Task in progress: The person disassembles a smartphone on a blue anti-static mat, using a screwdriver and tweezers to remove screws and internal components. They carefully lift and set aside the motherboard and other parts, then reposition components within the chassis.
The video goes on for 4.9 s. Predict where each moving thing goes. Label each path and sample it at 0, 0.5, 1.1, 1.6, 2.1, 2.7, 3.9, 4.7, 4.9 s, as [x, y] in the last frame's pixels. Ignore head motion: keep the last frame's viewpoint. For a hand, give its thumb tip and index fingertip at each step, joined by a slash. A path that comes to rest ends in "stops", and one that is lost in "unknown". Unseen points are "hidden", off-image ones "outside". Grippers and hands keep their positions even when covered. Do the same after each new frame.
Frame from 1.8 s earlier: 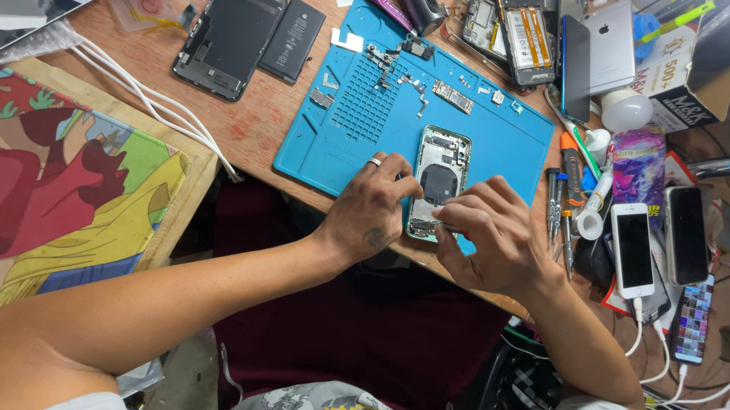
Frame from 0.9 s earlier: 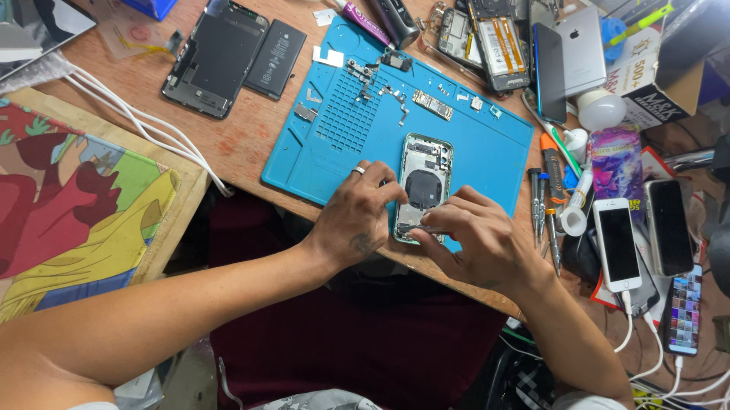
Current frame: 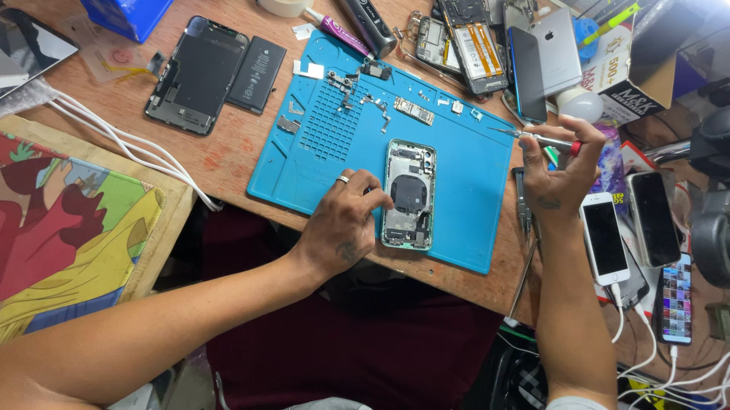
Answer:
silver screwdriver with red cap: [538, 139] [537, 136] [537, 137] [540, 136] [533, 133] [536, 126] [482, 190] [466, 203] [465, 206]
right hand: [524, 136]/[562, 128] [525, 134]/[560, 123] [521, 134]/[555, 125] [527, 131]/[561, 122] [522, 130]/[555, 118] [526, 122]/[558, 109] [468, 192]/[511, 164] [459, 207]/[494, 175] [456, 209]/[490, 177]

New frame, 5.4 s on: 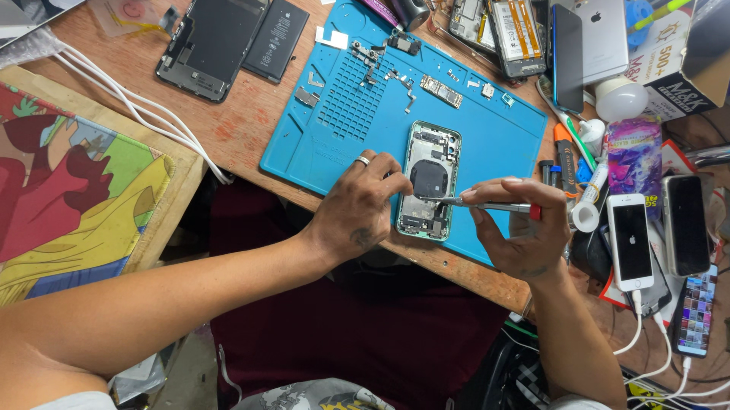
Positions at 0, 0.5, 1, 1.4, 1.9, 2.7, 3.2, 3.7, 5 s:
silver screwdriver with red cap: [484, 205] [478, 217] [473, 218] [474, 219] [466, 226] [403, 229] [420, 220] [444, 219] [533, 178]
left hand: [381, 194]/[402, 195] [383, 193]/[403, 194] [386, 194]/[403, 194] [386, 194]/[403, 194] [383, 195]/[403, 194] [385, 193]/[403, 194] [383, 195]/[403, 193] [382, 195]/[400, 194] [398, 202]/[406, 196]
right hand: [474, 207]/[509, 182] [457, 224]/[483, 197] [447, 227]/[469, 195] [447, 228]/[469, 196] [446, 229]/[461, 201] [410, 225]/[419, 185] [420, 212]/[419, 198] [418, 223]/[421, 207] [508, 185]/[522, 168]

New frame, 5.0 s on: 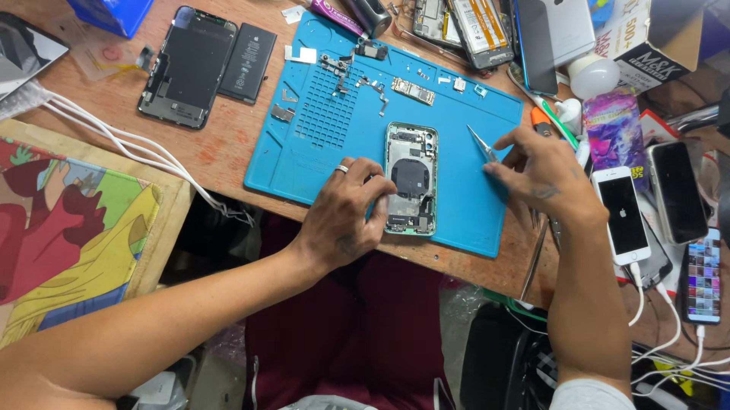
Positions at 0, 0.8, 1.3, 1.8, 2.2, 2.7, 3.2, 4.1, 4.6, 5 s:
silver screwdriver with red cap: [493, 157] [516, 164] [520, 170] stops
left hand: [381, 199]/[387, 192] [401, 211]/[424, 191] [399, 215]/[422, 195] [403, 211]/[419, 193] [405, 213]/[408, 199] [410, 215]/[409, 198] [408, 213]/[410, 195] [405, 214]/[411, 192] [403, 213]/[408, 198] [403, 216]/[405, 202]
right hand: [491, 170]/[503, 151] [473, 163]/[483, 155] [429, 162]/[441, 149] [427, 157]/[438, 147] [430, 154]/[438, 145] [440, 160]/[440, 149] [450, 207]/[428, 193] [435, 221]/[424, 207] [445, 155]/[445, 141] [418, 107]/[423, 89]

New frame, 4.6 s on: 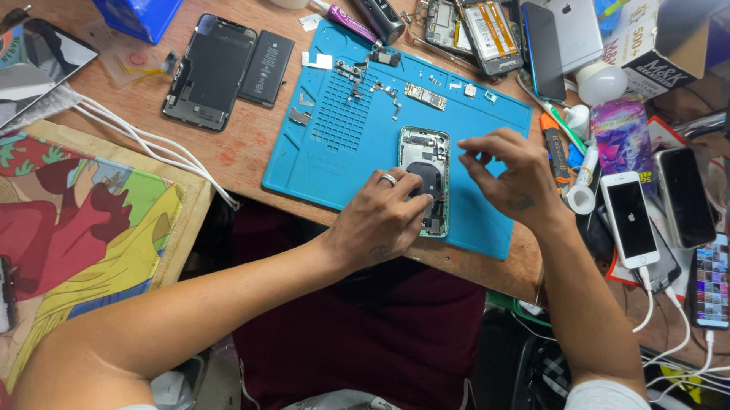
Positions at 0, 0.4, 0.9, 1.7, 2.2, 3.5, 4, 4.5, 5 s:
small phone motherboard: [425, 97] [425, 97] [427, 96] [466, 123] [458, 180] [448, 186] [451, 176] [454, 167] [452, 165]
left hand: [420, 215]/[424, 200] [419, 217]/[422, 203] [419, 216]/[420, 205] [420, 212]/[422, 199] [419, 212]/[425, 194] [428, 218]/[437, 190] [428, 219]/[433, 193] stops
right hand: [461, 159]/[462, 145] [435, 112]/[440, 94] [428, 108]/[435, 94] [472, 135]/[481, 132] [475, 203]/[466, 181] [462, 208]/[455, 187] [464, 197]/[461, 182] [470, 179]/[467, 171] [467, 179]/[466, 169]

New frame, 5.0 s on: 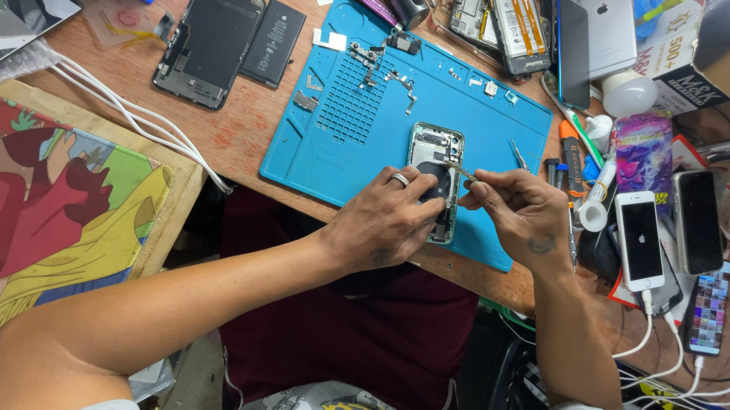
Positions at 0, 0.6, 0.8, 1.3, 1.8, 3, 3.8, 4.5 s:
right hand: [476, 189]/[476, 178] [468, 209]/[465, 192] [469, 211]/[465, 192] [462, 208]/[466, 194] [451, 205]/[466, 194] [484, 176]/[485, 147] [468, 177]/[468, 157] [465, 176]/[463, 160]

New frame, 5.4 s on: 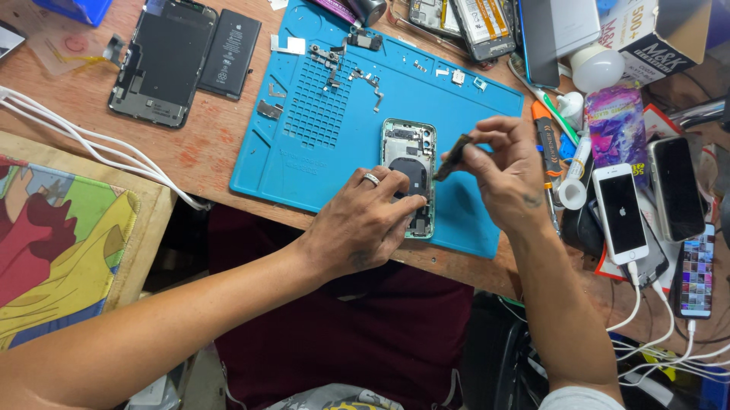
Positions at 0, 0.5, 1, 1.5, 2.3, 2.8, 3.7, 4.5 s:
small phone motherboard: [453, 157] [461, 158] [444, 161] [446, 163] [434, 157] [425, 175] stops
right hand: [468, 152]/[476, 130] [456, 187]/[459, 137] [467, 180]/[460, 156] [468, 169]/[468, 156] [449, 167]/[450, 155] [429, 200]/[436, 195] [427, 196]/[436, 192] [428, 202]/[433, 191]

